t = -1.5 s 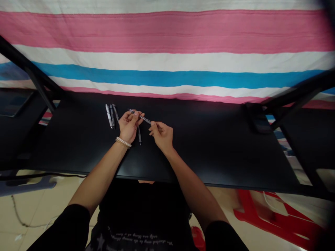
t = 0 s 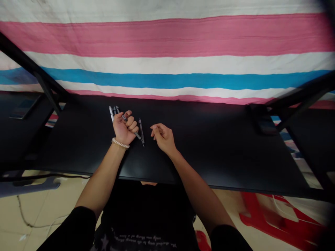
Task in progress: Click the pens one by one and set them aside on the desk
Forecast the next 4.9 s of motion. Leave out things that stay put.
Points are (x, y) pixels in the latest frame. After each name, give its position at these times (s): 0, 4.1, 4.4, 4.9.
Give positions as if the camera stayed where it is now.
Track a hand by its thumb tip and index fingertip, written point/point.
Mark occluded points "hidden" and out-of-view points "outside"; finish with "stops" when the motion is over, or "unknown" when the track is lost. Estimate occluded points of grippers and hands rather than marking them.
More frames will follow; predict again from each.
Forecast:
grey click pen: (133, 130) hidden hidden (110, 118)
grey click pen: (142, 132) (142, 132) (142, 132) (142, 122)
left hand: (123, 109)/(128, 116) (108, 109)/(107, 108) (110, 110)/(109, 109) (140, 114)/(137, 111)

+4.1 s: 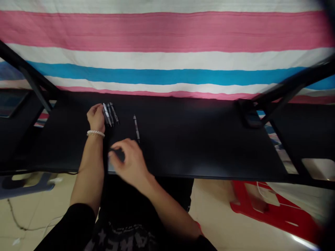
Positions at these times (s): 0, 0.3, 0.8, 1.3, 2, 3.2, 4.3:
grey click pen: (137, 128) (137, 128) (137, 118) (137, 115) (137, 116) (137, 116) (128, 120)
left hand: (101, 105)/(100, 105) (103, 106)/(102, 105) (134, 109)/(131, 107) (133, 109)/(131, 111) (131, 108)/(129, 110) (132, 107)/(130, 108) (129, 110)/(126, 104)

